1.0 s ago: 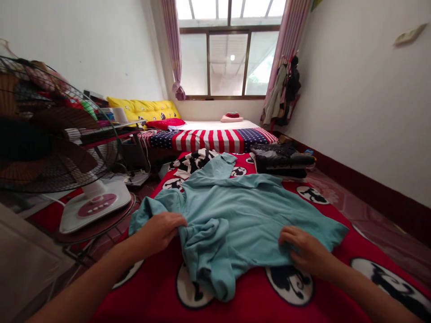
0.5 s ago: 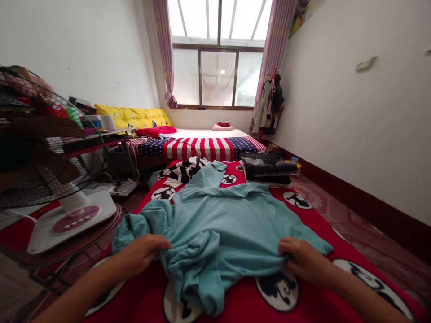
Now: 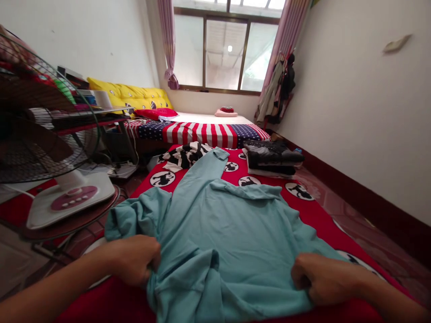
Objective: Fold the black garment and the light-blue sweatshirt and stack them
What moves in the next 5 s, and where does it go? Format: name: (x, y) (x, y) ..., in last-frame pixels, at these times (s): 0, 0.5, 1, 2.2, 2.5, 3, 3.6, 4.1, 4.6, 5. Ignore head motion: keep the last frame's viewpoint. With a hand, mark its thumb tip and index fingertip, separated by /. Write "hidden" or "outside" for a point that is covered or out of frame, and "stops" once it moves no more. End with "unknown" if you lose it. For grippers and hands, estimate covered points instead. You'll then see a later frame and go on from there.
light-blue hooded sweatshirt: (222, 242) (229, 235) (229, 225) (214, 220) (213, 218) (214, 219) (213, 220) (212, 217) (224, 222) (223, 223)
left hand: (144, 273)/(149, 284) (216, 223)/(224, 223) (233, 189)/(231, 180) (205, 174)/(195, 164) (198, 164)/(199, 163) (196, 171)/(196, 162) (172, 196)/(170, 196) (177, 187)/(178, 188) (214, 193)/(215, 185) (215, 194)/(213, 183)
right hand: (320, 292)/(310, 296) (270, 204)/(264, 201) (253, 192)/(255, 186) (233, 187)/(233, 182) (230, 189)/(229, 182) (230, 187)/(233, 179) unknown

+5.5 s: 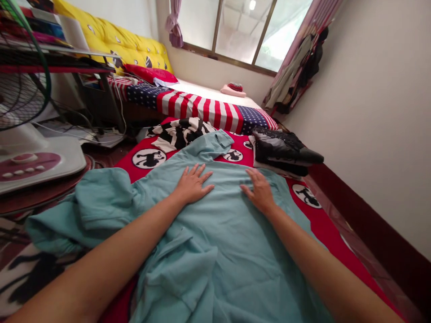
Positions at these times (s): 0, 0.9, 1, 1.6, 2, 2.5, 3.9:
light-blue hooded sweatshirt: (212, 226) (212, 226) (212, 226) (211, 224) (203, 231) (204, 210) (200, 207)
left hand: (214, 186)/(212, 172) (174, 230)/(182, 220) (167, 257)/(182, 230) outside (128, 216)/(121, 213) (160, 259)/(153, 250) (180, 236)/(164, 190)
right hand: (244, 185)/(246, 172) (355, 283)/(338, 267) outside/(354, 296) outside/(337, 315) unknown

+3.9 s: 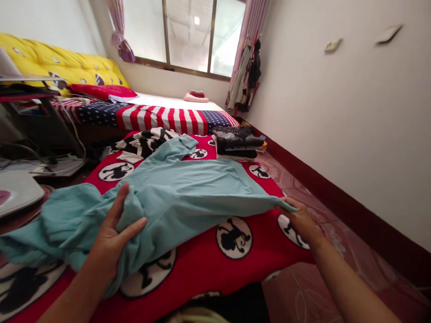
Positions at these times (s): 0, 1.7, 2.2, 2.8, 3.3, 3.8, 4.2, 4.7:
light-blue hooded sweatshirt: (172, 199) (171, 200) (170, 199) (177, 202) (180, 200) (184, 203) (183, 200) (188, 201)
left hand: (148, 213)/(129, 185) (128, 256)/(123, 230) unknown
right hand: (275, 205)/(272, 204) (269, 195)/(270, 192) (268, 190)/(266, 188) (240, 196)/(238, 190) (239, 191)/(240, 192) (214, 204)/(212, 189) (211, 209)/(210, 195) (210, 208)/(210, 195)

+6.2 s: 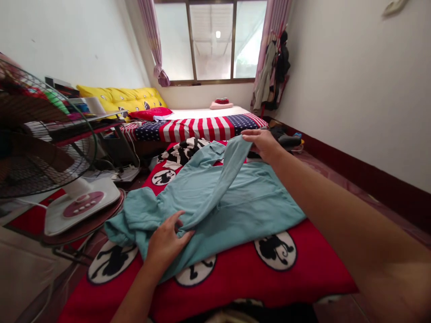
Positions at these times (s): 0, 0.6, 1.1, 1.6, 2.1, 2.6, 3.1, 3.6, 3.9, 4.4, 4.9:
left hand: (191, 230)/(185, 212) (177, 252)/(191, 246) (169, 258)/(182, 250) (156, 273)/(160, 265) (153, 252)/(162, 247) (227, 207)/(226, 191) (238, 222)/(241, 209) stops
right hand: (241, 136)/(241, 132) (291, 186)/(292, 179) (298, 200)/(301, 190) (227, 208)/(222, 202) (207, 222)/(206, 202) (223, 201)/(219, 189) (293, 180)/(293, 177) (296, 202)/(296, 196) (292, 207)/(294, 197) (295, 217)/(287, 210) (292, 213)/(290, 212)

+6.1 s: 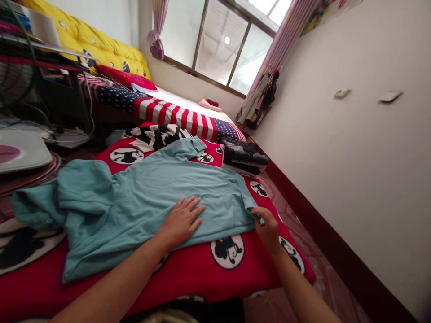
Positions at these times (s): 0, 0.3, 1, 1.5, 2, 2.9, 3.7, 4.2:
left hand: (201, 220)/(206, 208) (201, 220)/(206, 208) (234, 219)/(236, 213) (227, 214)/(228, 215) (227, 217)/(230, 216) (234, 223)/(237, 210) (232, 225)/(230, 208) (196, 218)/(198, 199)
right hand: (257, 216)/(252, 214) (251, 225)/(249, 221) (242, 223)/(237, 215) (242, 223)/(238, 219) (236, 228)/(236, 222) (261, 200)/(257, 197) (233, 201)/(238, 192) (235, 201)/(240, 192)

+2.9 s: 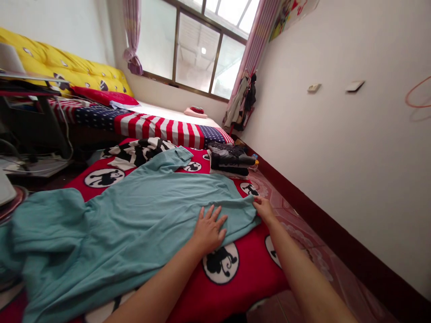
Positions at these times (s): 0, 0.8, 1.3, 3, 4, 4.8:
light-blue hooded sweatshirt: (152, 217) (153, 220) (153, 220) (171, 222) (177, 213) (169, 220)
left hand: (227, 230)/(228, 216) (224, 233)/(221, 214) (184, 232)/(186, 211) (173, 200)/(175, 199) (180, 145)/(178, 149) (149, 219)/(147, 226)
right hand: (252, 201)/(248, 198) (225, 207)/(229, 196) (226, 206)/(230, 196) (222, 184)/(222, 183) (222, 181)/(229, 174) (222, 179)/(216, 170)

